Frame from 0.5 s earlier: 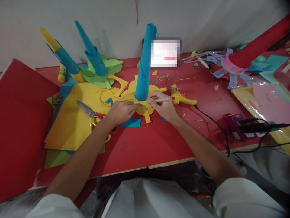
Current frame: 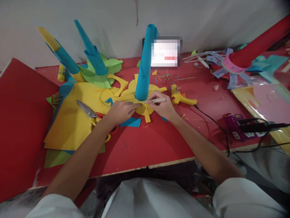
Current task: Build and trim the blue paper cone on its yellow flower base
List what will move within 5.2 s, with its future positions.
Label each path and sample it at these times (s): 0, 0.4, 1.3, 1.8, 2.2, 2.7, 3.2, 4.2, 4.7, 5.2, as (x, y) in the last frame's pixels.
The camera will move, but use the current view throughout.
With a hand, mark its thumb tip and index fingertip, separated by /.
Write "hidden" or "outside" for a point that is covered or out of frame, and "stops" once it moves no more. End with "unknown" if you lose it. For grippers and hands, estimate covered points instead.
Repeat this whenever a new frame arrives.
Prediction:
left hand: (133, 107)/(140, 106) (133, 108)/(140, 106) (133, 108)/(140, 106) (133, 108)/(141, 106) (132, 110)/(140, 110) (132, 111)/(142, 109) (133, 111)/(143, 109) (138, 113)/(142, 111) (133, 111)/(139, 112) (134, 112)/(139, 115)
right hand: (147, 102)/(150, 103) (147, 101)/(150, 102) (148, 102)/(151, 103) (150, 102)/(152, 103) (149, 104)/(151, 106) (149, 104)/(152, 106) stops

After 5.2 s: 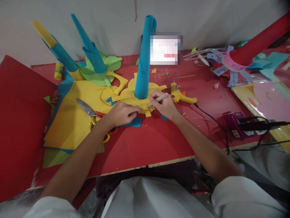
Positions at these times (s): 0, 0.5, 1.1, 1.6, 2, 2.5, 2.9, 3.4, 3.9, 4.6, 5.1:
left hand: (133, 111)/(138, 113) (132, 111)/(143, 110) stops
right hand: (147, 98)/(154, 104) (146, 101)/(152, 106) stops

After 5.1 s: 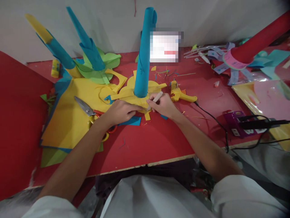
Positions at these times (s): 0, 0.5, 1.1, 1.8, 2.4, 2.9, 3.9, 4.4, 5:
white pen: (157, 98) (156, 99) (156, 99) (156, 98) (158, 97) (159, 97) (158, 96) (169, 91) (159, 98)
left hand: (131, 110)/(142, 109) (131, 110)/(142, 109) (132, 110)/(142, 109) (132, 110)/(142, 109) (133, 107)/(140, 106) (133, 96)/(132, 78) (127, 100)/(139, 96) (127, 98)/(138, 97) (132, 103)/(140, 104)
right hand: (146, 100)/(150, 106) (144, 101)/(150, 107) (145, 102)/(149, 107) (144, 100)/(149, 106) (146, 97)/(152, 104) (151, 92)/(149, 87) (148, 96)/(145, 87) (161, 86)/(154, 83) (148, 99)/(147, 102)

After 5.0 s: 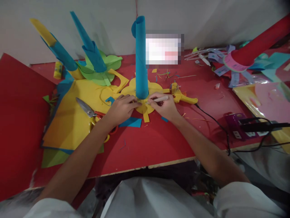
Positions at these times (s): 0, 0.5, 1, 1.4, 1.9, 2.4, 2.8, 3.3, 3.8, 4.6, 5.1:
right hand: (149, 101)/(148, 103) (148, 101)/(144, 102) (146, 100)/(149, 101) (145, 101)/(148, 103) (147, 101)/(149, 102) (146, 103)/(149, 104) (147, 103)/(151, 105) (148, 104)/(152, 105) (147, 106)/(152, 107) (146, 104)/(151, 107) (146, 107)/(151, 108)

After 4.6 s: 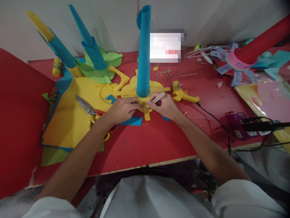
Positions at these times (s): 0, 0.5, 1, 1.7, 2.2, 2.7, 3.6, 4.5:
white pen: (158, 98) (157, 99) (157, 99) (157, 99) (158, 98) (159, 97) (173, 93) (161, 95)
left hand: (133, 107)/(142, 109) (133, 107)/(142, 109) (134, 107)/(142, 110) (133, 107)/(142, 110) (132, 107)/(142, 109) (133, 107)/(142, 110) (124, 95)/(131, 90) (128, 97)/(134, 97)
right hand: (147, 103)/(152, 105) (146, 105)/(152, 107) (144, 105)/(150, 106) (146, 104)/(151, 107) (147, 104)/(151, 106) (148, 103)/(152, 105) (163, 86)/(158, 86) (150, 95)/(151, 84)

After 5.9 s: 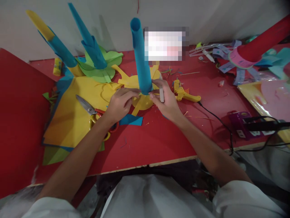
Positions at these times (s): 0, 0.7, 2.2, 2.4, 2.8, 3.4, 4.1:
blue paper cone on yellow flower base: (143, 70) (155, 79) (145, 69) stops
white pen: (162, 94) (161, 94) (158, 94) (162, 93) (170, 91) (158, 94) (158, 95)
left hand: (131, 97)/(138, 100) (134, 100)/(142, 99) (130, 100)/(140, 98) (128, 97)/(137, 96) (134, 103)/(141, 102) stops
right hand: (150, 94)/(150, 81) (150, 93)/(151, 84) (147, 94)/(147, 85) (155, 88)/(152, 81) (156, 89)/(155, 96) (146, 97)/(147, 99) (147, 98)/(148, 100)

